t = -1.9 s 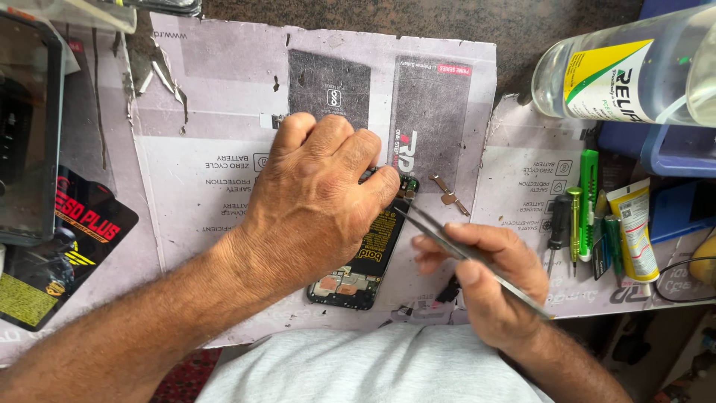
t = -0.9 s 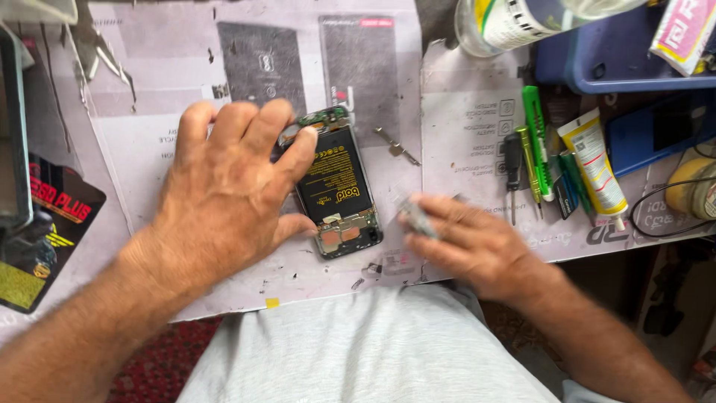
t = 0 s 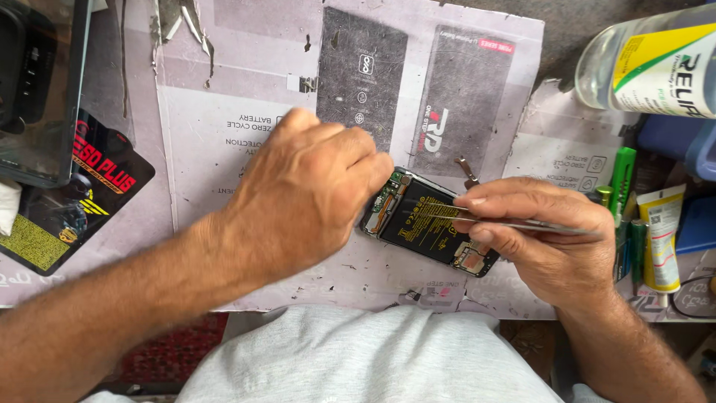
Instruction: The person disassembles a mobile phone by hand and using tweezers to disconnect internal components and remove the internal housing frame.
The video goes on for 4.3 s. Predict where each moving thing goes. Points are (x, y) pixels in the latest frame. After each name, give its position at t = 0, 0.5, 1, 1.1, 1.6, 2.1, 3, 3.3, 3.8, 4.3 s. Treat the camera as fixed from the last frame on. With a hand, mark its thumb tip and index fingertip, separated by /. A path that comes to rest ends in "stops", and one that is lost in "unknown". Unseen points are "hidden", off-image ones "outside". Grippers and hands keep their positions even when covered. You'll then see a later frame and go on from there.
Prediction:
metal tweezers: (515, 225) (496, 190) (489, 184) (488, 184) (495, 192) (497, 193) (495, 191) stops
left hand: (367, 171)/(375, 174) (376, 172)/(376, 181) (385, 184)/(383, 182) (385, 183)/(381, 183) (387, 182)/(384, 179) (388, 183)/(386, 177) (384, 193)/(384, 173) stops
right hand: (478, 230)/(474, 204) (479, 194)/(491, 182) (473, 187)/(485, 178) (470, 186)/(484, 179) (474, 190)/(489, 185) (472, 192)/(488, 184) (469, 190)/(486, 183) stops

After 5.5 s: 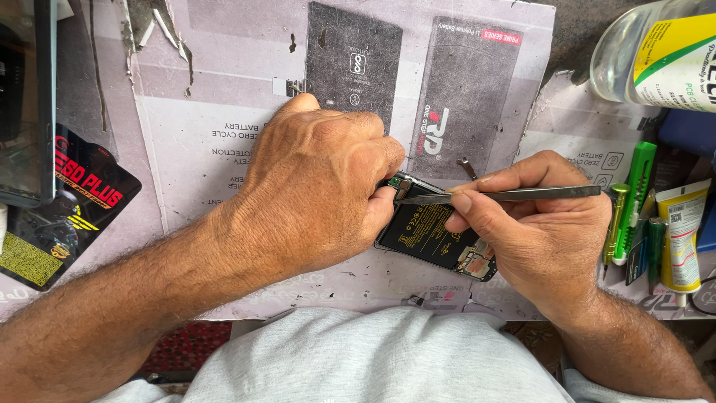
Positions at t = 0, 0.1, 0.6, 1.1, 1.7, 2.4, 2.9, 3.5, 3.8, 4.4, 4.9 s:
opened smartphone with exposed battery: (431, 226) (431, 226) (432, 227) (432, 228) (433, 225) (433, 227) (432, 227) (434, 229) (433, 228) (443, 236) (433, 247)
metal tweezers: (499, 196) (498, 196) (498, 196) (499, 196) (501, 195) (500, 193) (505, 193) (514, 195) (513, 195) (576, 210) hidden
left hand: (386, 193)/(382, 179) (385, 194)/(380, 183) (387, 196)/(379, 184) (386, 196)/(381, 182) (385, 191)/(380, 181) (384, 191)/(379, 183) (383, 190)/(380, 181) (386, 195)/(376, 184) (381, 192)/(372, 185) (379, 201)/(374, 188) (385, 178)/(386, 173)
right hand: (469, 195)/(487, 187) (469, 195)/(485, 189) (466, 194)/(484, 190) (465, 194)/(482, 188) (472, 200)/(488, 190) (471, 193)/(488, 184) (479, 192)/(496, 182) (488, 196)/(510, 182) (487, 193)/(508, 182) (572, 212)/(576, 200) (420, 278)/(455, 218)

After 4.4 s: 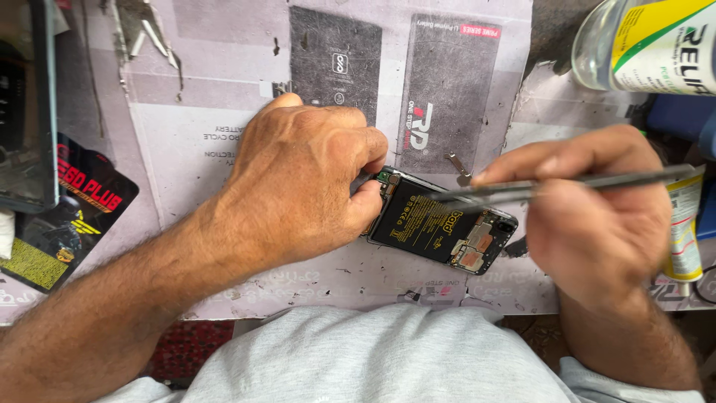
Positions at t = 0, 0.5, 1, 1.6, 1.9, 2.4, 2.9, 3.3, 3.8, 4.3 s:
opened smartphone with exposed battery: (436, 222) (426, 233) (442, 229) (434, 262) (438, 268) (436, 267) (434, 266) (431, 263) (429, 262) (420, 261)
metal tweezers: (565, 186) hidden hidden (477, 215) (478, 212) (473, 214) (469, 214) (469, 211) (466, 211) (459, 208)
left hand: (371, 190)/(365, 178) (373, 165)/(374, 160) (356, 204)/(373, 161) (376, 212)/(405, 198) (379, 213)/(403, 201) (382, 211)/(400, 203) (381, 213)/(400, 197) stops
right hand: (561, 187)/(563, 176) (418, 267)/(447, 203) (424, 253)/(440, 189) (429, 250)/(429, 204) (418, 248)/(420, 212) (419, 249)/(415, 213) (415, 248)/(417, 217) (417, 245)/(414, 211) (413, 244)/(417, 216) (407, 242)/(413, 214)

